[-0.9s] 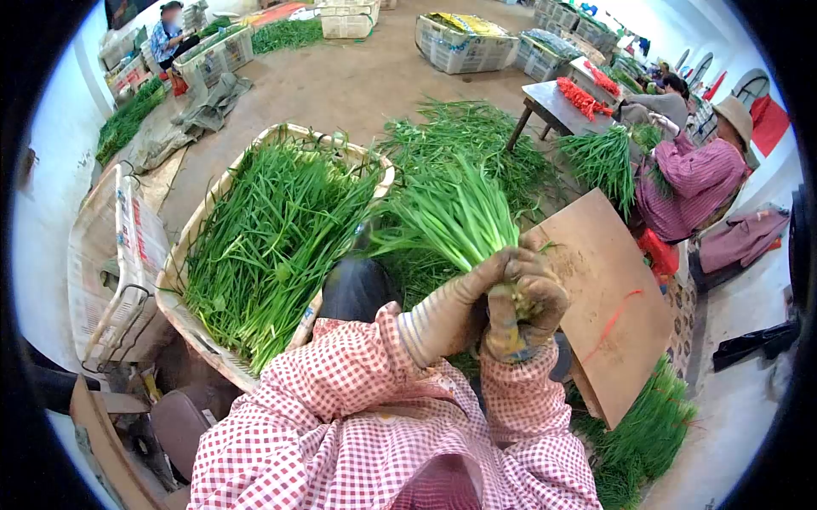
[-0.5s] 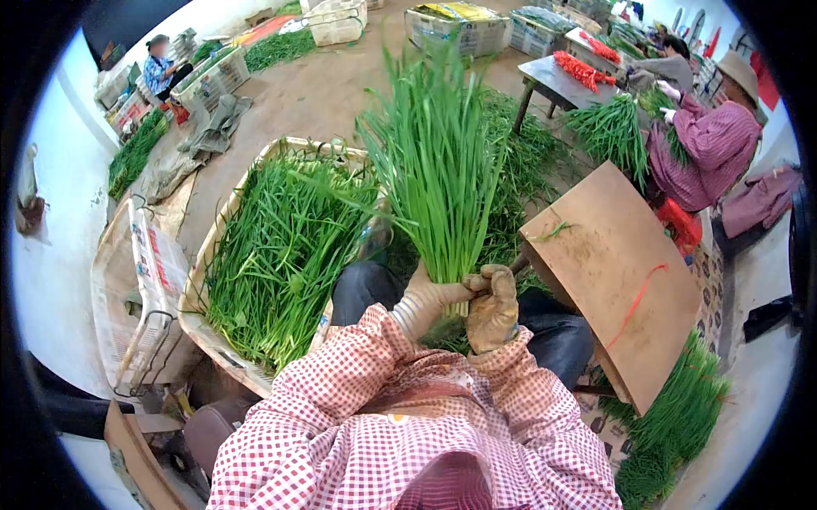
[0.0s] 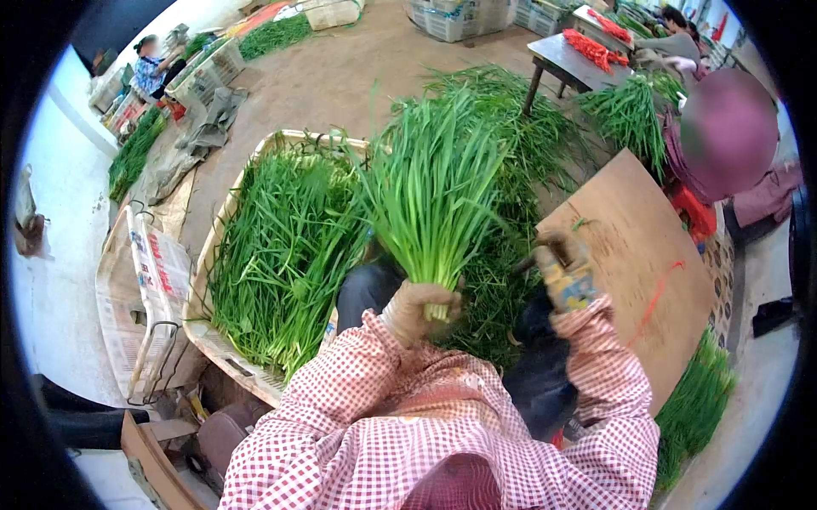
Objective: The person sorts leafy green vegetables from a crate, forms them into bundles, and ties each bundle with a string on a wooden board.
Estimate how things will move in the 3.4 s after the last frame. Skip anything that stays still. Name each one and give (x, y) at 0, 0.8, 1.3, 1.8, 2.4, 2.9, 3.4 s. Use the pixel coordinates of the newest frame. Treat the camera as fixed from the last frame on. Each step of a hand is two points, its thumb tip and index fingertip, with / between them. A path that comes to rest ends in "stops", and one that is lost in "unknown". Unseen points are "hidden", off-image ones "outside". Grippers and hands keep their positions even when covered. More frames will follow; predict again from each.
bunch of green chives: (434, 204) (436, 220) (411, 296) (408, 306) (408, 308) (404, 305) (258, 170)
left hand: (447, 297)/(455, 267) (336, 290)/(329, 243) (325, 374)/(331, 331) (321, 370)/(328, 323) (322, 364)/(324, 317) (322, 366)/(324, 317) (306, 244)/(305, 233)
right hand: (541, 252)/(544, 237) (485, 246)/(467, 251) (590, 219)/(572, 217) (468, 333)/(474, 315) (479, 390)/(479, 365) (425, 380)/(432, 369) (528, 273)/(541, 247)

